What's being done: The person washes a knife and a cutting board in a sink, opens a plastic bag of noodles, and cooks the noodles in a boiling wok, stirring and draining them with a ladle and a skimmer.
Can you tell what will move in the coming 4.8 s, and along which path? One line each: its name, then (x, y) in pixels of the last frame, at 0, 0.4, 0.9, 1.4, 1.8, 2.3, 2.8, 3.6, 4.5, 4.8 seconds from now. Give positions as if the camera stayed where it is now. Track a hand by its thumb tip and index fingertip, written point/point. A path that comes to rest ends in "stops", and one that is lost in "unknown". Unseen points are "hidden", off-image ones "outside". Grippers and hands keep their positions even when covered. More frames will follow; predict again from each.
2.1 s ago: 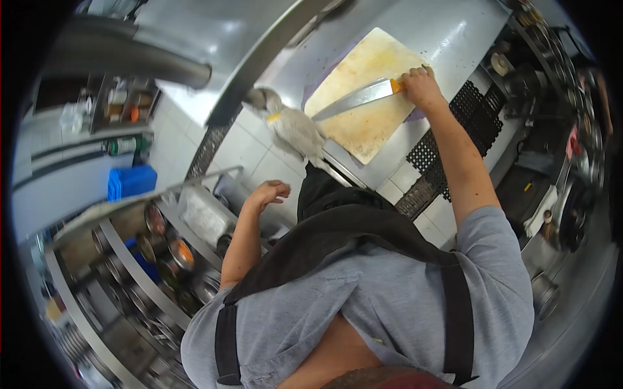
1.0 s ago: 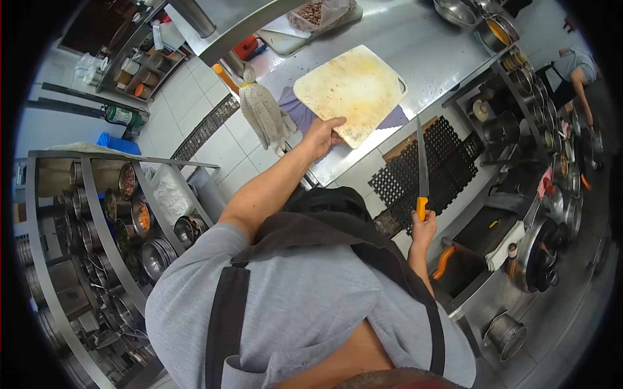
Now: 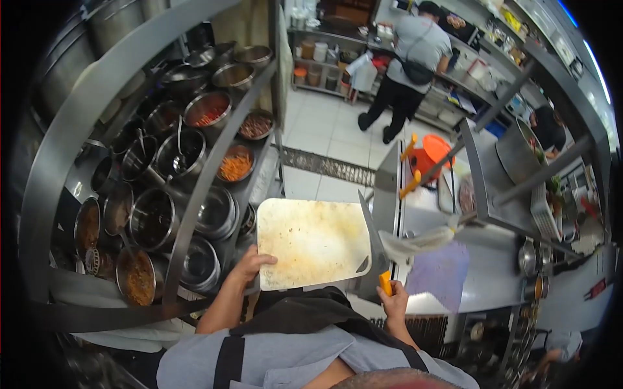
chef's knife with yellow handle: (376, 245) (339, 196) (354, 162) (369, 137) (334, 99) (311, 78) (261, 55) (198, 52) (182, 42) (173, 33)
stained white cutting board: (313, 243) (309, 182) (310, 145) (309, 106) (284, 90) (251, 80) (210, 68) (175, 66) (150, 47) (145, 43)
left hand: (273, 259)/(280, 244) (295, 188)/(298, 182) (308, 142)/(308, 143) (308, 99)/(308, 102) (287, 82)/(285, 85) (254, 72)/(251, 76) (211, 61)/(209, 64) (174, 60)/(173, 63) (148, 44)/(148, 46) (144, 40)/(143, 42)
right hand: (378, 286)/(386, 283) (351, 226)/(358, 226) (366, 175)/(371, 175) (373, 142)/(378, 144) (346, 102)/(351, 103) (322, 78)/(325, 78) (270, 54)/(272, 55) (206, 50)/(208, 50) (187, 39)/(189, 40) (179, 32)/(180, 32)

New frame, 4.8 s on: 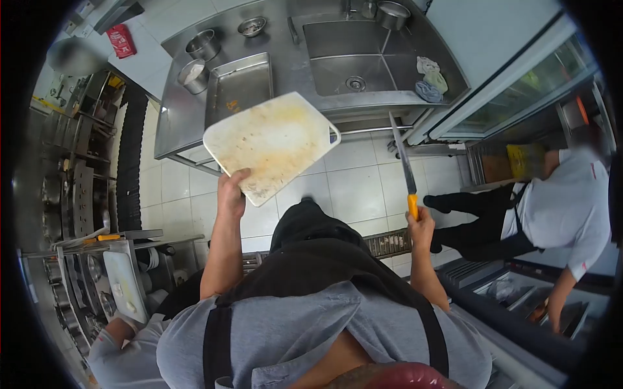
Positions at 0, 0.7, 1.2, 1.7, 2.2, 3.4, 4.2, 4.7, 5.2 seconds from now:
chef's knife with yellow handle: (406, 170) (411, 85) (415, 67) (415, 62) (340, 6) (351, 15) (344, 12) (348, 14) (370, 33)
stained white cutting board: (271, 146) (344, 75) (343, 81) stops
left hand: (249, 169)/(251, 159) (344, 50)/(343, 51) (341, 49)/(335, 50) (354, 31)/(349, 28) (341, 4)/(340, 6) (341, 7)/(342, 9) (345, 11)/(343, 13) (355, 16)/(354, 19) (372, 31)/(373, 33)
right hand: (409, 211)/(414, 208) (413, 112)/(417, 113) (427, 84)/(430, 84) (428, 79)/(430, 80) (363, 18)/(365, 13) (373, 22)/(369, 24) (362, 24)/(361, 17) (366, 24)/(367, 21) (383, 46)/(385, 48)

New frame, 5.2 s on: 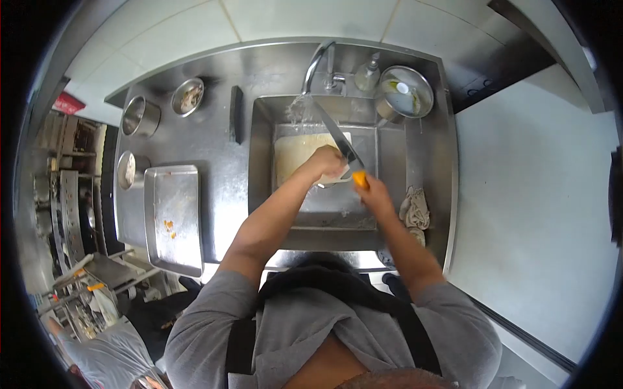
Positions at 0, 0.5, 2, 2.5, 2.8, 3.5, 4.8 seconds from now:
chef's knife with yellow handle: (345, 148) (383, 200) (363, 191) (389, 208) (353, 146) (282, 101) (300, 101)
soapy sponge: (401, 94) (404, 94) (347, 143) (404, 100) stops
left hand: (347, 151)/(347, 154) (403, 104)/(400, 100) (351, 144)/(345, 133) (355, 85)/(353, 82) (309, 91)/(314, 93) (273, 93)/(272, 97) (258, 136)/(259, 134)
right hand: (354, 184)/(360, 179) (380, 233)/(382, 237) (364, 227)/(373, 227) (387, 243)/(393, 242) (359, 181)/(368, 179) (301, 106)/(301, 98) (321, 125)/(323, 117)

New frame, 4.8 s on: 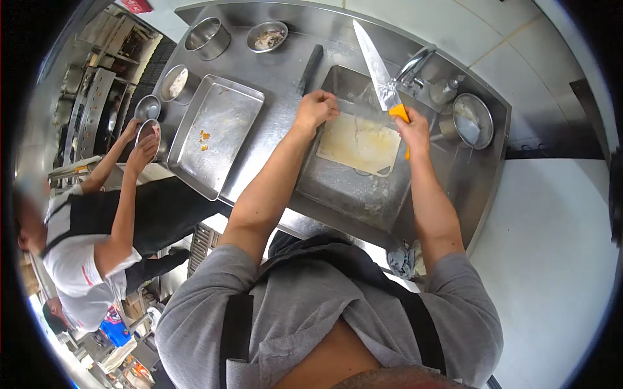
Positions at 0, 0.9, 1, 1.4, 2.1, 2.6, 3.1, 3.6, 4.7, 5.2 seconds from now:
chef's knife with yellow handle: (384, 86) (366, 70) (374, 78) (369, 143) (354, 115) (291, 153) (273, 183) (239, 212) (193, 328) (186, 350)
left hand: (335, 99)/(335, 98) (372, 76)/(371, 81) (382, 86)/(380, 89) (370, 145)/(367, 146) (356, 123)/(349, 123) (301, 158)/(302, 160) (284, 189)/(284, 187) (248, 219)/(250, 214) (192, 327)/(195, 324) (183, 347)/(186, 344)
right hand: (395, 116)/(398, 109) (393, 84)/(387, 84) (398, 90)/(392, 88) (413, 139)/(412, 130) (417, 146)/(422, 139) (414, 102)/(422, 96) (413, 89)/(413, 94) (378, 139)/(388, 132) (214, 250)/(210, 243) (156, 264)/(155, 261)

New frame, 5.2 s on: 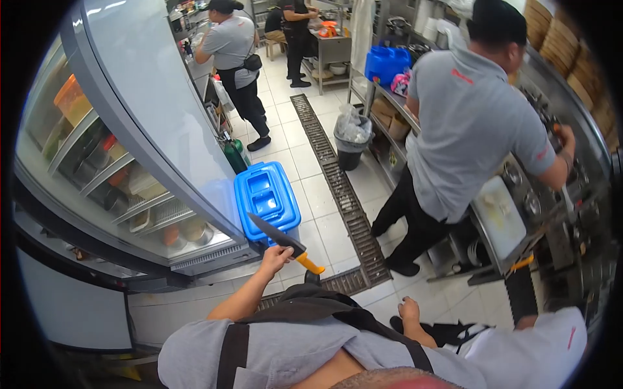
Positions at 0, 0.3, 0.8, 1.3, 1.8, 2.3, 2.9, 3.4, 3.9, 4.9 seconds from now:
chef's knife with yellow handle: (285, 242) (272, 201) (291, 120) (295, 79) (286, 52) (304, 34) (313, 29) (318, 22) (320, 28) hidden
left hand: (293, 247)/(293, 250) (281, 207)/(283, 211) (297, 127)/(299, 132) (298, 88)/(299, 93) (287, 59)/(288, 63) (304, 38)/(305, 39) (314, 32)/(313, 34) (319, 22)/(318, 24) (321, 29)/(321, 30) (327, 58)/(326, 60)
right hand: (402, 303)/(406, 298) (378, 244)/(381, 240) (370, 202)/(368, 202) (360, 130)/(359, 130) (339, 101)/(340, 102) (338, 77)/(339, 79) (342, 66)/(344, 68) (333, 53)/(335, 54) (333, 64)/(335, 66) (382, 52)/(383, 53)

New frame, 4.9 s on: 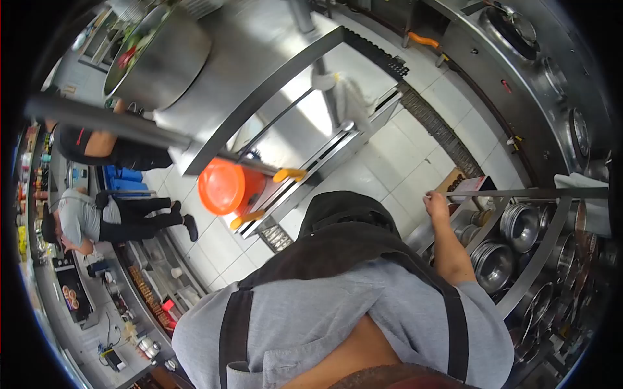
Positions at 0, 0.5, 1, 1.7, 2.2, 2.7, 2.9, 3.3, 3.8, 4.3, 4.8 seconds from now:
off-white towel with yellow tie: (350, 101) (350, 101) (350, 101) (350, 101) (350, 101) (350, 101) (350, 101) (350, 101) (343, 116) (380, 149) hidden
left hand: (287, 255)/(286, 251) (417, 113)/(419, 108) (428, 52)/(424, 51) (346, 28)/(341, 30) (288, 13)/(286, 16) (258, 30)/(254, 36) (277, 24)/(274, 29) (304, 26)/(299, 31) (338, 109)/(342, 129) (336, 133)/(338, 150) (347, 104)/(348, 113)
right hand: (425, 194)/(428, 191) (440, 161)/(443, 162) (471, 114)/(472, 118) (413, 34)/(411, 35) (372, 16)/(372, 17) (320, 11)/(320, 12) (290, 10)/(290, 12) (306, 12)/(307, 13) (337, 9)/(336, 10) (331, 5)/(330, 5) (365, 7)/(370, 8)

